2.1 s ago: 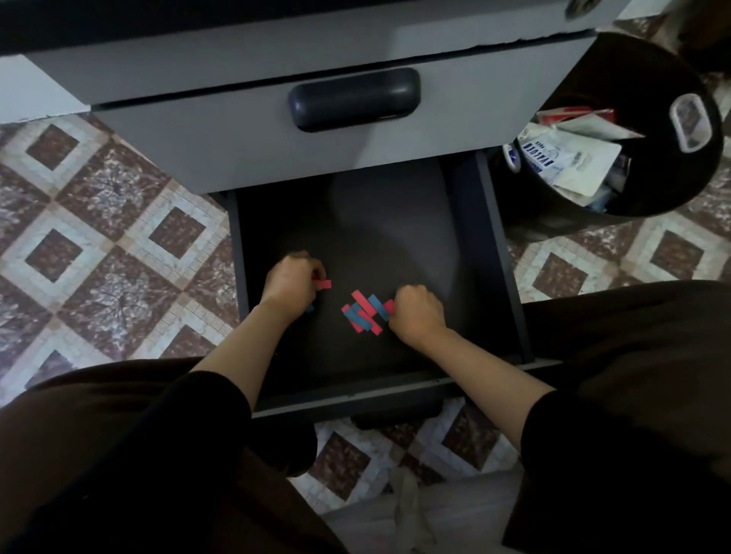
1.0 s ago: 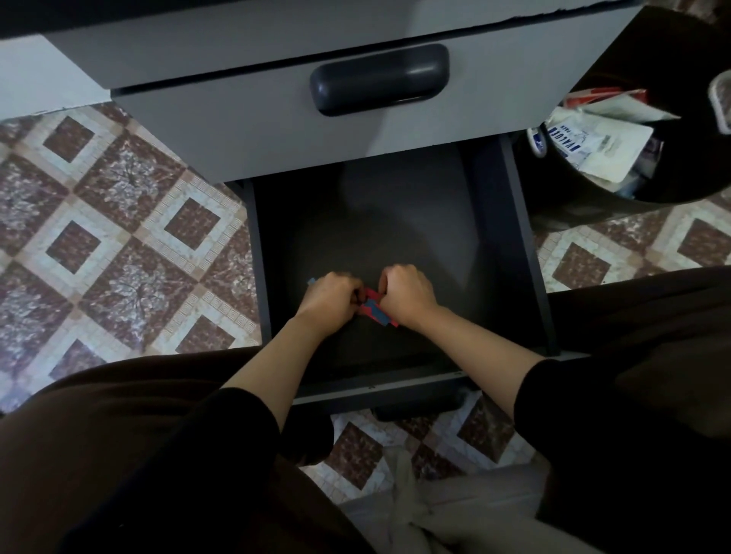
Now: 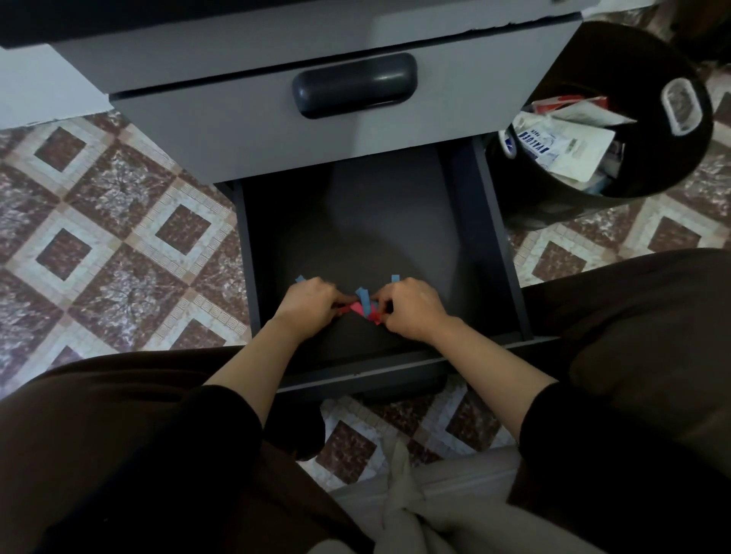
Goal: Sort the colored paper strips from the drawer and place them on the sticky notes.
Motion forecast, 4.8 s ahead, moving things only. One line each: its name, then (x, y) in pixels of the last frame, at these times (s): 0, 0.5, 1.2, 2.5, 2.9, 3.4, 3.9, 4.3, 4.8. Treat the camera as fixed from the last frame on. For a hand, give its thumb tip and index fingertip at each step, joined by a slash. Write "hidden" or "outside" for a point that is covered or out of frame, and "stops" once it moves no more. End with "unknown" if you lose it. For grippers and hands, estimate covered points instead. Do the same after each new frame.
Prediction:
pink paper strips: (361, 311) (360, 317) (361, 306) (357, 253) (366, 231) (390, 203) (404, 179) (401, 185) (398, 185)
left hand: (344, 302)/(357, 286) (346, 310)/(347, 306) (347, 308)/(344, 302) (342, 252)/(338, 244) (342, 234)/(342, 233) (378, 211)/(382, 200) (393, 186)/(389, 178) (410, 201)/(406, 164) (395, 193)/(398, 168)
right hand: (377, 316)/(375, 314) (376, 314)/(373, 309) (378, 306)/(380, 289) (392, 261)/(385, 253) (405, 230)/(396, 225) (389, 211)/(381, 205) (405, 192)/(391, 178) (411, 183)/(408, 167) (400, 198)/(393, 186)

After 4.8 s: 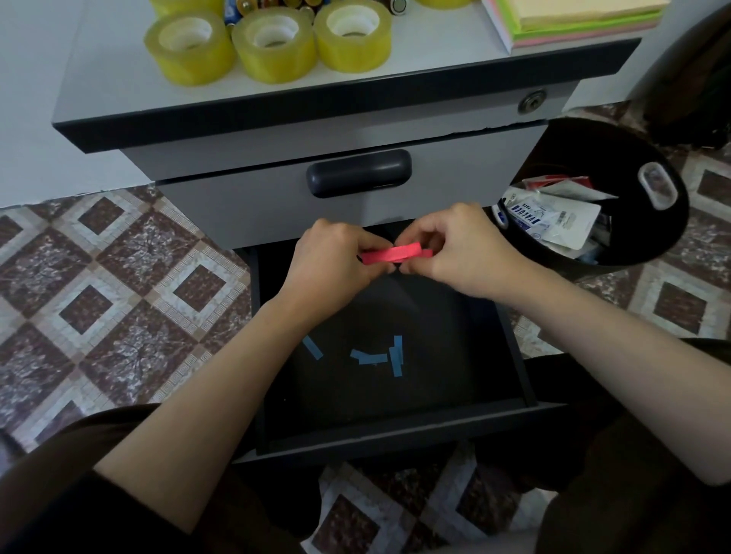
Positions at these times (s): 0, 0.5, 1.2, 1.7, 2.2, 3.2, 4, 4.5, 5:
pink paper strips: (395, 254) (404, 259) (389, 246) (390, 245) (388, 252) (393, 259) (395, 257) (396, 255) (384, 263)
left hand: (393, 261)/(396, 239) (405, 267)/(405, 244) (386, 239)/(382, 226) (388, 240)/(385, 227) (390, 242)/(386, 231) (396, 252)/(397, 242) (380, 264)/(369, 245) (394, 264)/(387, 221) (387, 262)/(382, 248)
right hand: (397, 266)/(390, 255) (397, 255)/(398, 246) (399, 249)/(407, 235) (404, 246)/(409, 233) (396, 261)/(397, 247) (394, 257)/(392, 251) (398, 253)/(399, 247) (400, 248)/(395, 243) (387, 257)/(384, 254)

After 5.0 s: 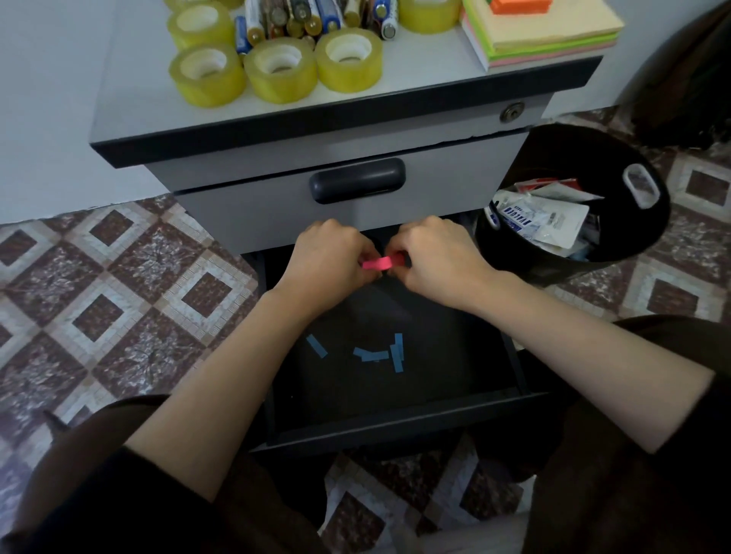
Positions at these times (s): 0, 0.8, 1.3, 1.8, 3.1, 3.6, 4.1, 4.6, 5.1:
pink paper strips: (383, 263) (420, 233) (554, 30) (516, 28) (515, 18) (514, 16) (525, 10) stops
left hand: (385, 261)/(380, 249) (432, 239)/(422, 218) (486, 59)/(470, 22) (446, 104)/(446, 50) (447, 102)/(447, 48) (447, 104)/(448, 46) (408, 187)/(417, 172) (313, 352)/(315, 351) (321, 342)/(310, 351)
right hand: (384, 256)/(383, 255) (432, 230)/(418, 211) (584, 11)/outside (539, 5)/outside (529, 16)/(500, 15) (518, 16)/(492, 6) (472, 180)/(464, 188) (418, 323)/(418, 322) (393, 353)/(407, 347)

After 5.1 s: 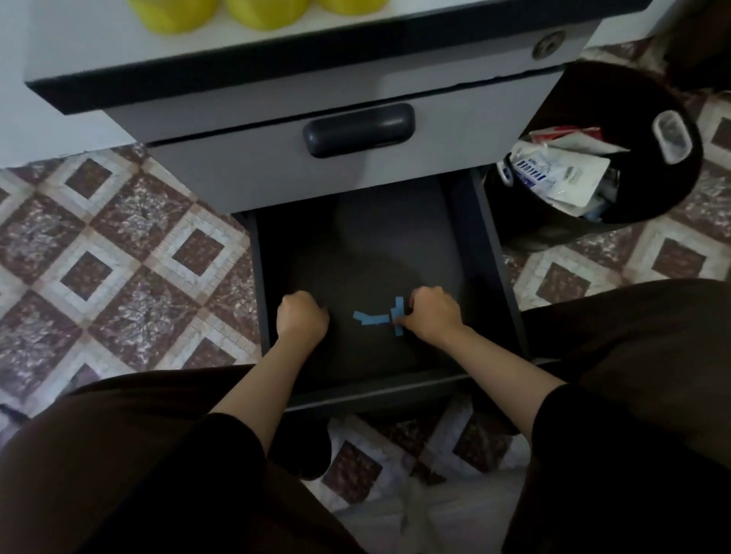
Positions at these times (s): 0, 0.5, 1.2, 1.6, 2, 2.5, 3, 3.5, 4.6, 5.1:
blue paper strips: (386, 318) (375, 317) (386, 326) (389, 334) (393, 331) (393, 302) (385, 258) (396, 238) (427, 212) (409, 214)
left hand: (320, 306)/(309, 315) (330, 307)/(328, 294) (368, 309)/(369, 302) (380, 342)/(385, 320) (379, 343)/(379, 326) (367, 315)/(369, 307) (359, 261)/(364, 251) (368, 239)/(375, 232) (418, 203)/(415, 199) (405, 216)/(404, 190)
right hand: (394, 317)/(409, 311) (395, 313)/(397, 308) (411, 302)/(413, 297) (408, 304)/(410, 300) (410, 301)/(414, 295) (392, 287)/(404, 287) (416, 246)/(401, 245) (419, 229)/(403, 217) (421, 204)/(422, 201) (407, 226)/(402, 207)

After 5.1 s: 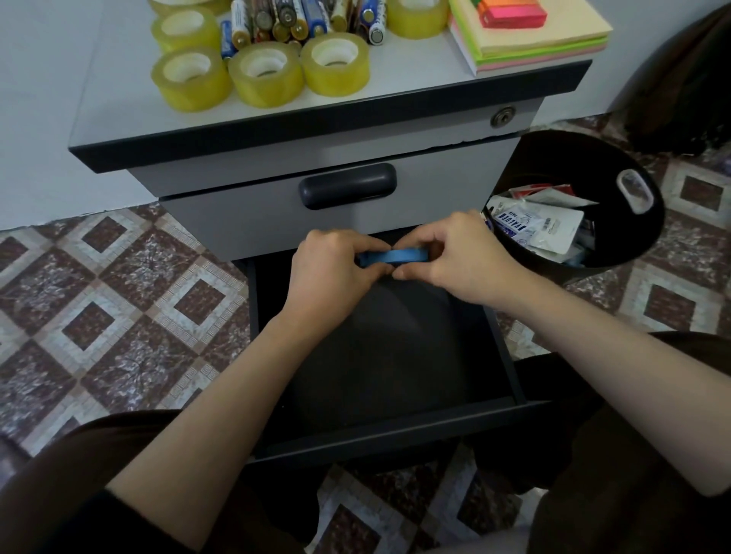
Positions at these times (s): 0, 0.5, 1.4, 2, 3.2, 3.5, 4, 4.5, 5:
blue paper strips: (392, 256) (393, 258) (394, 266) (394, 264) (400, 270) (400, 269) (395, 276) (386, 271) (398, 256)
left hand: (389, 258)/(387, 235) (394, 262)/(386, 243) (393, 268)/(388, 249) (390, 268)/(388, 240) (386, 286)/(379, 266) (382, 285)/(378, 262) (393, 283)/(396, 254) (380, 272)/(381, 254) (392, 264)/(392, 242)
right hand: (391, 267)/(386, 250) (394, 259)/(388, 236) (393, 262)/(386, 247) (394, 261)/(388, 247) (397, 266)/(390, 251) (397, 264)/(392, 250) (391, 277)/(388, 264) (396, 269)/(384, 262) (417, 257)/(399, 243)

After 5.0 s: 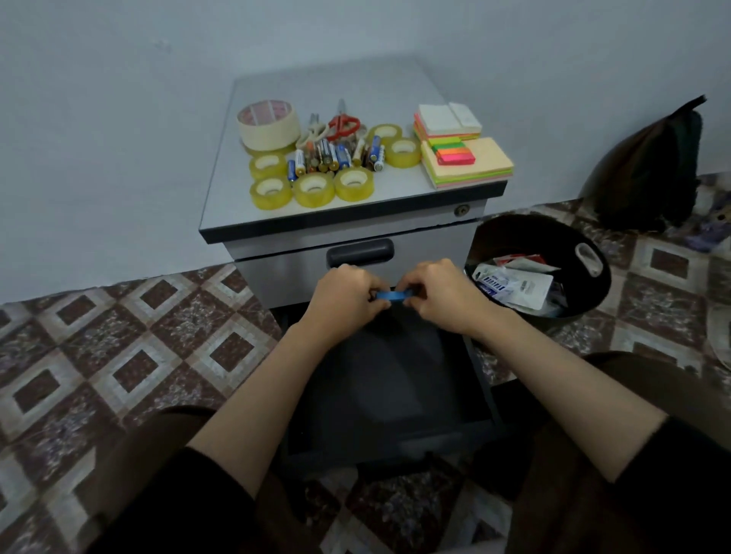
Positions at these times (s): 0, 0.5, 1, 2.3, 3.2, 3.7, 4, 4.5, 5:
blue paper strips: (391, 295) (430, 234) (473, 166) (456, 168) (449, 167) (454, 163) stops
dark gray drawer: (384, 384) (384, 384) (384, 384) (384, 384) (384, 384) (384, 384) (384, 384) (382, 367) (376, 327)
left hand: (387, 300)/(388, 288) (428, 234)/(427, 221) (433, 216)/(422, 164) (440, 233)/(421, 163) (439, 238)/(420, 167) (410, 326)/(404, 287) (379, 456)/(371, 405) (367, 460)/(368, 414) (362, 378)/(354, 346)
right hand: (404, 296)/(393, 288) (442, 229)/(430, 222) (489, 156)/(479, 148) (477, 147)/(463, 150) (456, 166)/(443, 161) (407, 290)/(402, 283) (396, 455)/(388, 401) (396, 462)/(377, 411) (390, 383)/(372, 345)

